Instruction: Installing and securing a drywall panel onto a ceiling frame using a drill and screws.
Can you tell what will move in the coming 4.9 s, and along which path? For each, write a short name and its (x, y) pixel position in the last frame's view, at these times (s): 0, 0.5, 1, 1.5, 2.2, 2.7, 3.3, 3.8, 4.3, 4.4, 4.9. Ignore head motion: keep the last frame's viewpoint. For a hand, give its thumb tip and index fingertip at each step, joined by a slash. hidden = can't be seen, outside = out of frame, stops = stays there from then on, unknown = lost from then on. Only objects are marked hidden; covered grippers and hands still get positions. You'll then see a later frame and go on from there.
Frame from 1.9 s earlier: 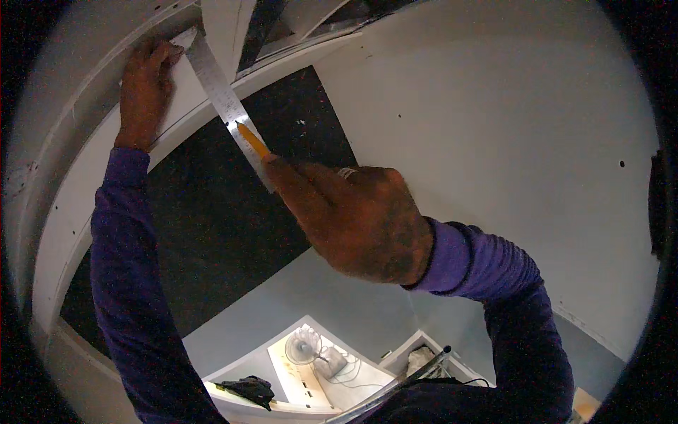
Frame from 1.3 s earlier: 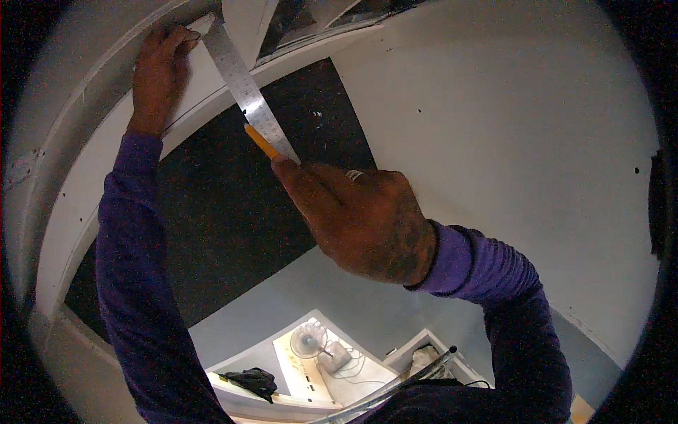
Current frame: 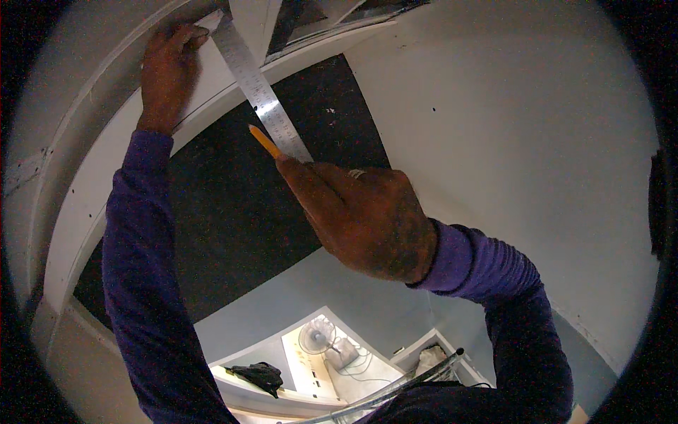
steel try square: (249, 81) (250, 81) (243, 73) (254, 63) (255, 74) (256, 74) (253, 80) (228, 189) outside outside hidden
orange pencil: (267, 143) (285, 142) (255, 90) (229, 42) (232, 36) (234, 34) (234, 38) (428, 292) (392, 400) (376, 421) outside
left hand: (196, 39)/(201, 31) (195, 43)/(203, 30) (190, 46)/(201, 26) (207, 44)/(209, 37) (187, 47)/(197, 28) (190, 41)/(192, 34) (195, 43)/(194, 38) (160, 203)/(154, 176) outside outside outside
right hand: (318, 197)/(291, 162) (329, 198)/(303, 159) (297, 150)/(272, 107) (252, 76)/(255, 61) (258, 74)/(262, 51) (261, 75)/(263, 44) (260, 76)/(261, 44) (456, 304)/(450, 286) (411, 388)/(407, 376) (394, 406)/(391, 394) outside

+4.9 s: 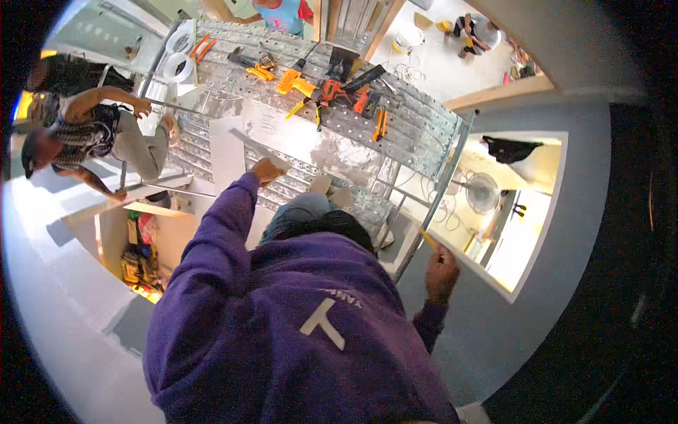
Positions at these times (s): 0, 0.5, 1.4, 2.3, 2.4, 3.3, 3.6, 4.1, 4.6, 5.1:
steel try square: (262, 151) (228, 126) (211, 60) stops
orange pencil: (432, 243) (375, 175) (244, 95) (224, 79) stops
large sandpaper sheet, black with tan backing: (342, 63) (342, 63) (342, 63) (342, 63) (342, 63) (331, 61) (338, 62) (302, 44) (262, 63) (252, 90)
left hand: (282, 178)/(282, 175) (246, 161)/(242, 156) (210, 118)/(206, 110) (224, 137)/(225, 137) (227, 141)/(228, 143) (236, 197)/(234, 201) (238, 184)/(235, 187) (262, 67)/(262, 48) (287, 66)/(291, 62) (297, 84)/(300, 83)
right hand: (436, 252)/(439, 246) (394, 188)/(396, 182) (255, 103)/(259, 98) (298, 135)/(301, 135) (315, 139)/(318, 141) (360, 68)/(360, 67) (368, 64)/(369, 63) (344, 74)/(346, 78) (318, 104)/(347, 97) (313, 97)/(320, 94)

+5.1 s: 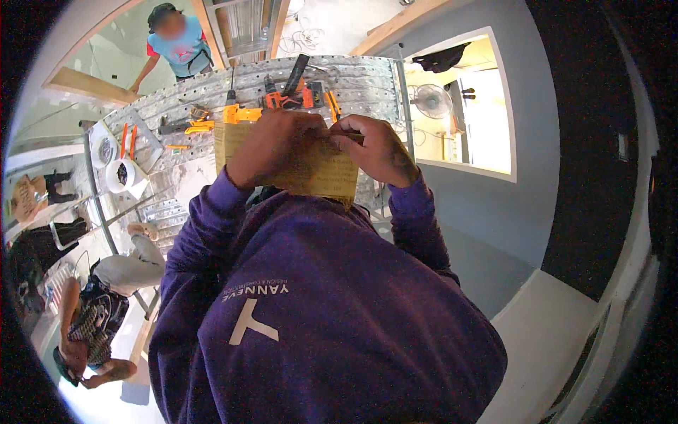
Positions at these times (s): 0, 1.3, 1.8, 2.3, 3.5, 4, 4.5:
large sandpaper sheet, black with tan backing: (297, 167) (275, 177) (243, 151) (259, 105) stops
small sandpaper strip, black with tan backing: hidden (317, 170) (375, 175) (401, 201) (334, 155) (339, 167) (337, 152)
left hand: (320, 137)/(318, 132) (290, 138)/(290, 136) (237, 122)/(234, 122) (231, 93)/(226, 93) (324, 148)/(330, 149) (335, 160)/(336, 156) (322, 162)/(316, 164)
right hand: (336, 139)/(335, 132) (318, 169)/(315, 159) (386, 162)/(392, 144) (412, 195)/(417, 187) (349, 180)/(336, 155) (352, 160)/(352, 156) (348, 157)/(345, 149)

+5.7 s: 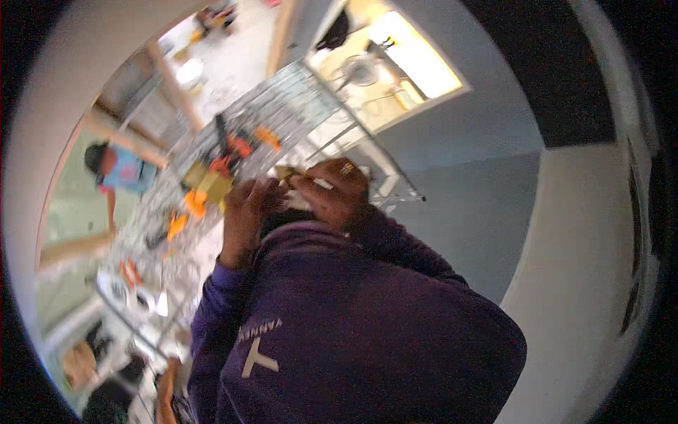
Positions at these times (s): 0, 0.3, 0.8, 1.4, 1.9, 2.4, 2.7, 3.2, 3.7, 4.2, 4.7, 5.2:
small sandpaper strip, black with tan backing: (287, 175) (280, 188) (290, 193) (297, 196) (316, 178) (351, 169) (363, 164) (392, 182) (443, 177) (499, 176) (617, 177) (628, 148)
left hand: (267, 182)/(275, 187) (266, 189)/(271, 186) (275, 204)/(277, 197) (293, 206)/(290, 199) (309, 185)/(308, 181) (351, 177)/(349, 178) (356, 172)/(353, 175) (387, 187)/(381, 193) (439, 184)/(434, 181) (497, 178)/(492, 174) (580, 155)/(584, 148) (623, 138)/(623, 145)
right hand: (302, 190)/(296, 185) (296, 212)/(288, 205) (290, 205)/(293, 181) (301, 201)/(302, 189) (324, 177)/(324, 174) (361, 164)/(360, 164) (369, 174)/(362, 164) (393, 191)/(386, 193) (454, 181)/(444, 184) (502, 178)/(499, 177) (616, 176)/(620, 177) (628, 144)/(632, 145)

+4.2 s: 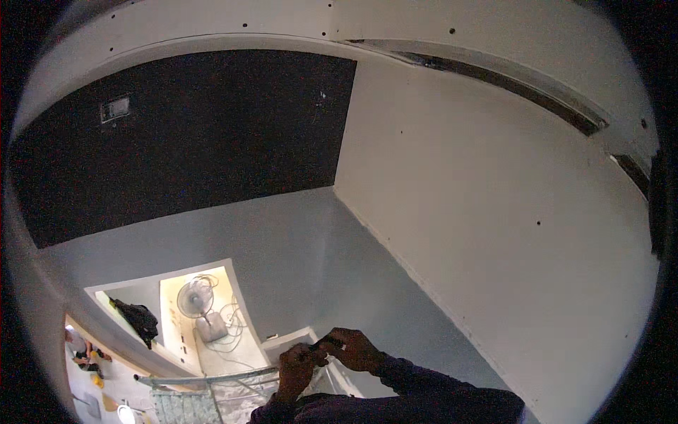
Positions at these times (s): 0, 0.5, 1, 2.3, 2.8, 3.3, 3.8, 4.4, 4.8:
small sandpaper strip, black with tan backing: (321, 344) (400, 168) (351, 77) outside outside hidden hidden hidden hidden
left hand: (320, 353)/(315, 348) (328, 224)/(322, 198) (326, 84)/(343, 86) (401, 41)/outside (328, 12)/(329, 13) (323, 42)/(318, 33) (324, 30)/(321, 23) (343, 8)/(338, 11) (340, 9)/(335, 9)
right hand: (322, 348)/(321, 344) (397, 173)/(405, 156) (340, 77)/(348, 60) outside outside outside outside (341, 3)/outside (346, 8)/outside

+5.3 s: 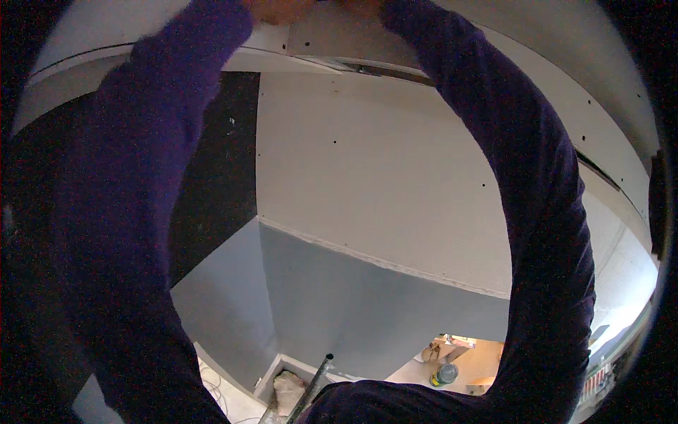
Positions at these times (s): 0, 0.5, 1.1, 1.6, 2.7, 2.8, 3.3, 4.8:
left hand: (307, 8)/outside (403, 67)/(392, 4) (440, 60)/(437, 10) (461, 70)/(461, 0) (460, 77)/outside (453, 78)/outside (455, 79)/outside outside
right hand: outside outside outside outside outside outside outside (495, 356)/(502, 330)

